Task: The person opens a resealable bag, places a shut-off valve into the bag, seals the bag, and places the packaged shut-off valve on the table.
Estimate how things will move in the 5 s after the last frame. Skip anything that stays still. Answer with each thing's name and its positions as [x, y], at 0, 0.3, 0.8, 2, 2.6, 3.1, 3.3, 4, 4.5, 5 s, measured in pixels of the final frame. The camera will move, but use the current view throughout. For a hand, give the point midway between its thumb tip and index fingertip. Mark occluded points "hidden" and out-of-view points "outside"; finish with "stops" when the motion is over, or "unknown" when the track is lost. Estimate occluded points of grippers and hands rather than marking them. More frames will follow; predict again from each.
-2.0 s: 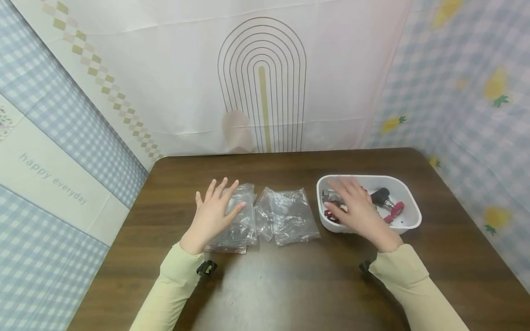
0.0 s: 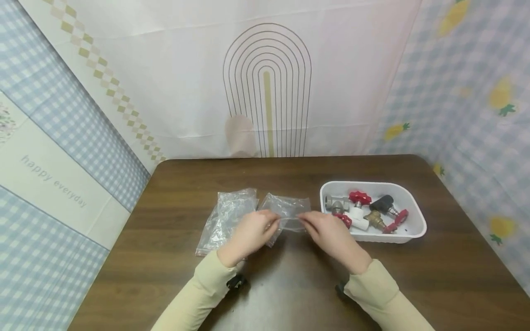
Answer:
clear resealable plastic bag: [291, 214] [286, 197] [290, 198] [281, 192] [287, 197] [287, 191] [288, 188] [290, 177] [278, 188] [279, 195]
left hand: [283, 221] [281, 201] [283, 187] [290, 195] [292, 198] [288, 202] [285, 197] [304, 203] [290, 198] [291, 200]
right hand: [301, 220] [303, 198] [304, 191] [295, 194] [300, 193] [302, 191] [305, 191] [308, 185] [289, 192] [291, 198]

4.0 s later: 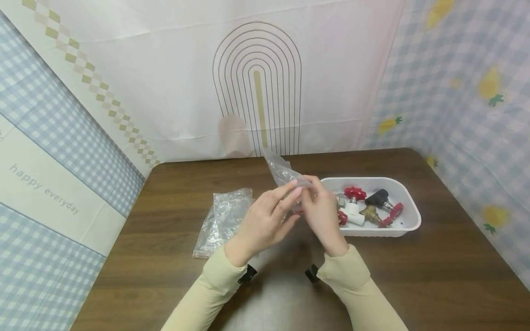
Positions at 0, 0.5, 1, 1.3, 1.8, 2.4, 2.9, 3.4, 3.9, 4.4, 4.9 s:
clear resealable plastic bag: [285, 176] [273, 188] [274, 195] [275, 196] [272, 200] [273, 191] [277, 195] [269, 198] [267, 204] [266, 202] [257, 200]
left hand: [298, 202] [285, 197] [286, 199] [288, 200] [284, 198] [279, 198] [276, 202] [282, 202] [283, 204] [272, 196] [262, 194]
right hand: [302, 183] [284, 191] [286, 196] [288, 194] [286, 196] [280, 197] [277, 202] [273, 206] [277, 204] [309, 183] [364, 177]

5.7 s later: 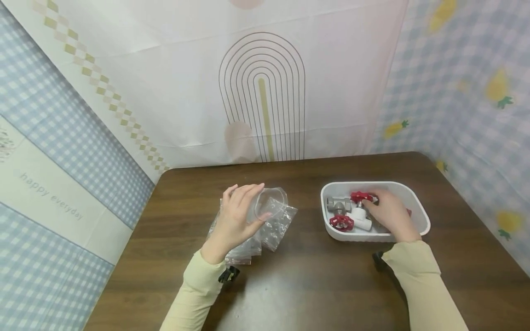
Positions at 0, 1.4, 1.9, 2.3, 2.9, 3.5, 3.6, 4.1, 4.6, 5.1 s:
clear resealable plastic bag: [265, 205] [270, 208] [268, 213] [266, 214] [267, 215] [275, 214] [277, 214] [271, 216] stops
white shut-off valve with red handwheel: [361, 211] [361, 212] [361, 217] [367, 220] [382, 202] [333, 197] [323, 199] [294, 209] [292, 209] [289, 209]
left hand: [270, 200] [276, 205] [274, 208] [274, 209] [274, 210] [280, 209] [281, 208] stops
right hand: [366, 196] [362, 204] [358, 212] [366, 218] [384, 199] [343, 193] [334, 195] [305, 201] [301, 199] [299, 200]

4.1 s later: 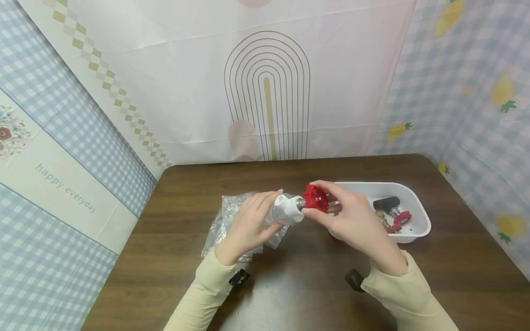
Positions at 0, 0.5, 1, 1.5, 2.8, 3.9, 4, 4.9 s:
clear resealable plastic bag: [273, 213] [272, 212] [273, 210] [273, 211] [268, 203] [279, 215] [280, 215] [285, 223]
white shut-off valve with red handwheel: [301, 204] [298, 204] [295, 204] [294, 205] [292, 206] [289, 211] [289, 213] [290, 225]
right hand: [308, 199] [304, 197] [302, 198] [298, 201] [293, 203] [292, 213] [291, 215] [292, 224]

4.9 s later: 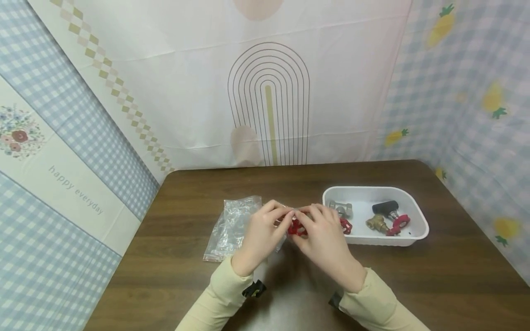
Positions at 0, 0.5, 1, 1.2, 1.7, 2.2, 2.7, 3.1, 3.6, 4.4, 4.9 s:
clear resealable plastic bag: [287, 224] [286, 225] [281, 226] [280, 225] [283, 227] [284, 226] [288, 228] [292, 221] [295, 223] [302, 226] [301, 225]
white shut-off valve with red handwheel: [291, 226] [291, 228] [285, 227] [283, 226] [287, 227] [288, 229] [293, 238] [296, 230] [299, 233] [307, 234] [305, 233]
left hand: [294, 212] [294, 214] [287, 209] [282, 205] [279, 204] [275, 202] [272, 201] [275, 203] [277, 205] [281, 215] [281, 215]
right hand: [293, 226] [292, 228] [289, 229] [290, 230] [297, 228] [299, 229] [307, 222] [312, 216] [313, 216] [315, 216] [318, 217]

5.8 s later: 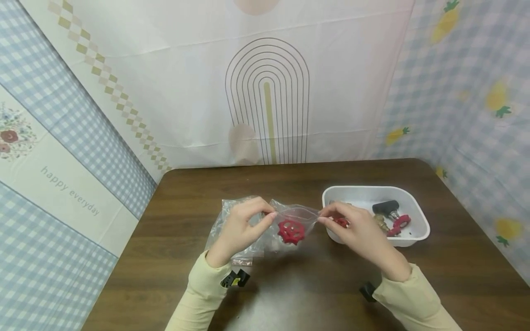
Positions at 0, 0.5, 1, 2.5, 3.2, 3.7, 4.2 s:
clear resealable plastic bag: [291, 228] [291, 240] [292, 247] [291, 251] stops
white shut-off valve with red handwheel: [290, 234] [295, 244] [296, 250] stops
left hand: [278, 216] [289, 226] [295, 233] [291, 234] stops
right hand: [321, 218] [294, 223] [298, 236] [296, 237] [298, 236] stops

